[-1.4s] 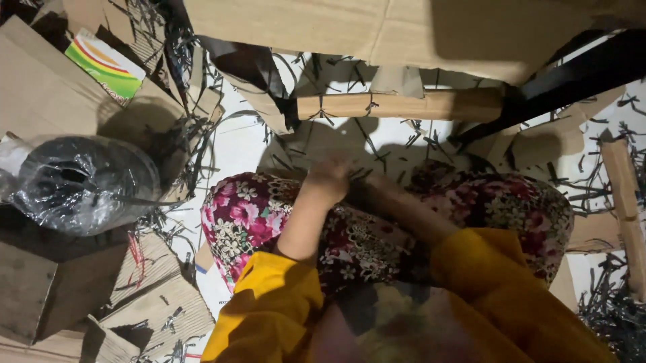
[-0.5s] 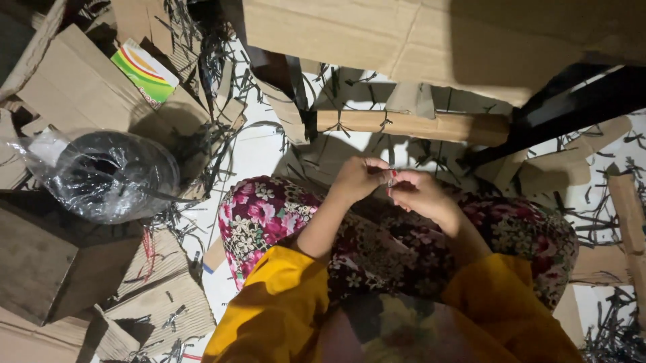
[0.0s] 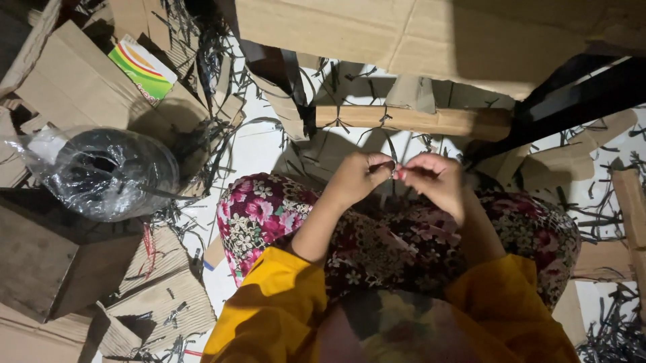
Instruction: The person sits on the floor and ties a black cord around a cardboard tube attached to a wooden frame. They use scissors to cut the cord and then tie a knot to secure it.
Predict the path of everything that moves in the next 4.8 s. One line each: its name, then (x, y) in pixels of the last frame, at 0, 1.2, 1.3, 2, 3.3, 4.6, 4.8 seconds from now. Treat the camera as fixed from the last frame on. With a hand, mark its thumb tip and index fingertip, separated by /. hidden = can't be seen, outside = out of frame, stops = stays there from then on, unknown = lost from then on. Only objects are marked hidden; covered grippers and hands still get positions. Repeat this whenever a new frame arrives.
black cord: (392, 157) (402, 152) (402, 152) (392, 151) (469, 131) (413, 167) (425, 163)
left hand: (393, 171)/(398, 163) (402, 170)/(401, 164) (402, 172)/(401, 166) (375, 140)/(375, 141) (346, 185)/(336, 180) (415, 179)/(408, 185) (423, 183)/(415, 193)
right hand: (402, 178)/(404, 171) (406, 170)/(404, 162) (407, 170)/(403, 162) (419, 168)/(415, 166) (506, 133)/(503, 132) (425, 174)/(418, 160) (431, 156)/(425, 154)

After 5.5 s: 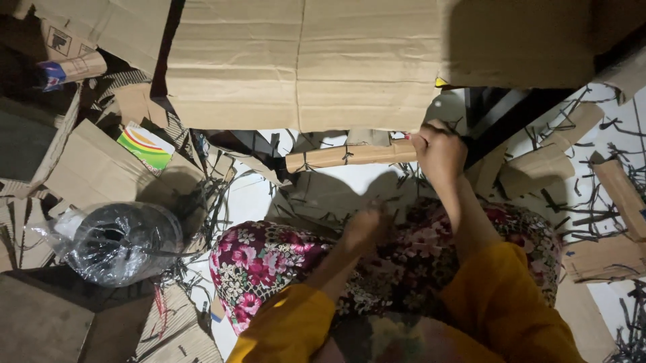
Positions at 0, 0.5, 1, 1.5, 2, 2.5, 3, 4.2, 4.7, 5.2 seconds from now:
black cord: hidden hidden hidden (409, 147) (407, 170) (416, 149) (414, 155) stops
left hand: (404, 227)/(399, 202) (419, 220)/(421, 199) (380, 236)/(373, 236) (419, 189)/(415, 177) (409, 181)/(410, 199) (409, 190)/(415, 192) (411, 159)/(423, 157) (406, 180)/(385, 136) (397, 182)/(400, 176) (407, 169)/(409, 168)
right hand: (413, 137)/(418, 139) (411, 145)/(412, 140) (405, 181)/(415, 151) (388, 167)/(413, 145) (418, 157)/(411, 142) (426, 155)/(417, 155) (421, 169)/(420, 173) (408, 174)/(405, 170) (411, 168)/(415, 169) (418, 168)/(412, 163)

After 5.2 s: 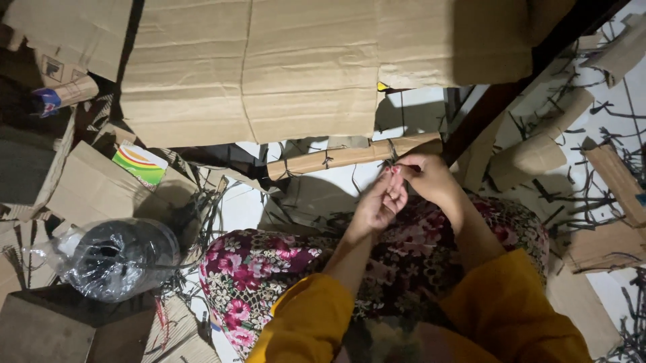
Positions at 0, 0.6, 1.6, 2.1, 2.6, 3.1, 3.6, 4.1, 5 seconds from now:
left hand: (390, 171)/(394, 169) (383, 177)/(386, 177) (388, 151)/(388, 143) (387, 149)/(384, 143) (389, 146)/(384, 139) (383, 146)/(382, 139) (376, 150)/(376, 147) (387, 153)/(384, 152) (382, 163)/(384, 149)
right hand: (399, 169)/(394, 165) (391, 152)/(398, 156) (392, 128)/(389, 133) (400, 160)/(398, 152) (399, 153)/(390, 158) (394, 158)/(391, 160) (396, 171)/(392, 179) (393, 165)/(391, 172) (391, 150)/(386, 152)

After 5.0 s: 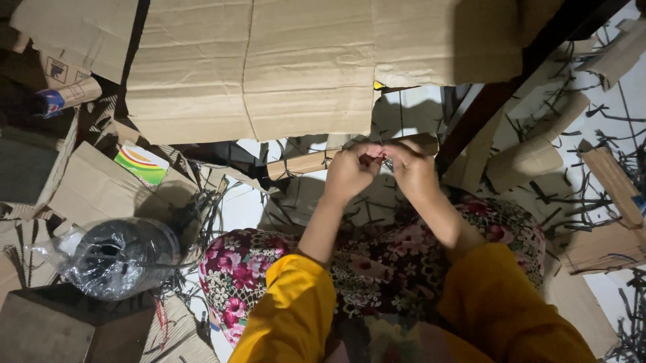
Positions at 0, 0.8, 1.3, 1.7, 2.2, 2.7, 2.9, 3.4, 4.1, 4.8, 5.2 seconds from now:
small scissors: (369, 268) (369, 268) (369, 268) (369, 268) (369, 268) (369, 268) (369, 268) hidden hidden (377, 288) (378, 288)
black cord offcut: hidden hidden hidden hidden (354, 183) (358, 198) (359, 209) (352, 168) hidden hidden hidden
left hand: (379, 162)/(381, 149) (380, 159)/(380, 158) (372, 165)/(366, 162) (370, 173)/(366, 172) (370, 270)/(365, 266) (359, 223)/(354, 229) (360, 201)/(362, 213) (367, 246)/(362, 252) (364, 272)/(358, 271) (370, 269)/(365, 257) (365, 292)/(369, 282)
right hand: (388, 150)/(384, 152) (390, 159)/(386, 157) (397, 152)/(389, 149) (395, 151)/(399, 149) (378, 199)/(378, 199) (372, 205)/(371, 203) (368, 224)/(368, 220) (375, 182)/(368, 182) (328, 217)/(336, 219) (393, 214)/(412, 210) (392, 198)/(403, 192)

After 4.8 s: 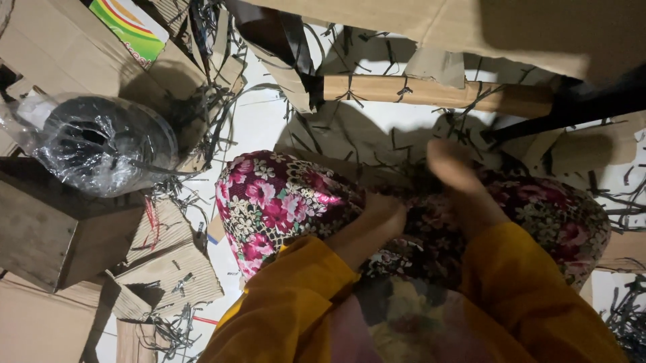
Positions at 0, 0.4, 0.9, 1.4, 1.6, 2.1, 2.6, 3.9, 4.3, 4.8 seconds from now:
dark wooden frame wrapped in cardboard: (444, 22) (444, 22) (444, 22) (444, 22) (444, 22) outside outside outside stops
curled cardboard piece: (538, 137) (538, 137) (538, 137) (538, 137) (538, 137) (538, 137) (538, 137) (597, 80) (543, 165) (465, 135)
left hand: (403, 221)/(396, 206) (394, 244)/(396, 232) (407, 217)/(402, 213) (399, 219)/(393, 219) (398, 208)/(388, 210) (385, 112)/(351, 95) (340, 72)/(307, 47) (444, 192)/(445, 186) (504, 186)/(528, 128) (480, 135)/(474, 110)
right hand: (420, 162)/(440, 162) (451, 151)/(462, 146) (380, 138)/(386, 141) (449, 156)/(452, 150) (514, 154)/(525, 146) (551, 114)/(578, 100) (475, 118)/(509, 93) (522, 114)/(529, 119) (543, 189)/(605, 113) (493, 126)/(500, 119)

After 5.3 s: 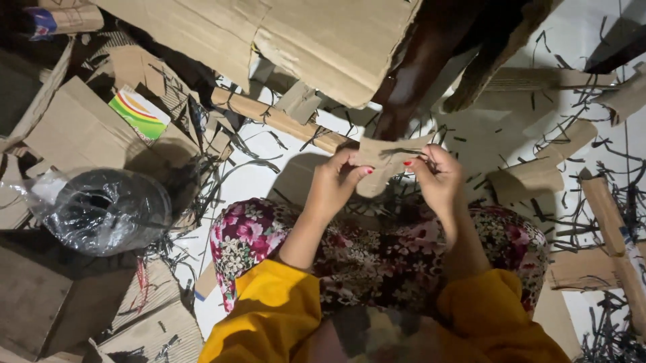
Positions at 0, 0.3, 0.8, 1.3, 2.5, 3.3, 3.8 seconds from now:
curled cardboard piece: (389, 161) (414, 167) (514, 143) (502, 181) (508, 180) stops
long folded cardboard strip: (540, 80) (540, 80) (540, 80) (540, 80) (520, 94) (512, 137) (403, 138)
left hand: (373, 166)/(365, 156) (369, 209)/(358, 185) (355, 217)/(355, 203) (366, 220)/(365, 218) (393, 229)/(393, 226) (405, 213)/(399, 204) (373, 202)/(355, 183)
right hand: (409, 157)/(414, 159) (436, 165)/(449, 170) (556, 148)/(556, 169) (511, 154)/(524, 161) (469, 126)/(466, 125) (518, 152)/(527, 160) (422, 149)/(418, 141)

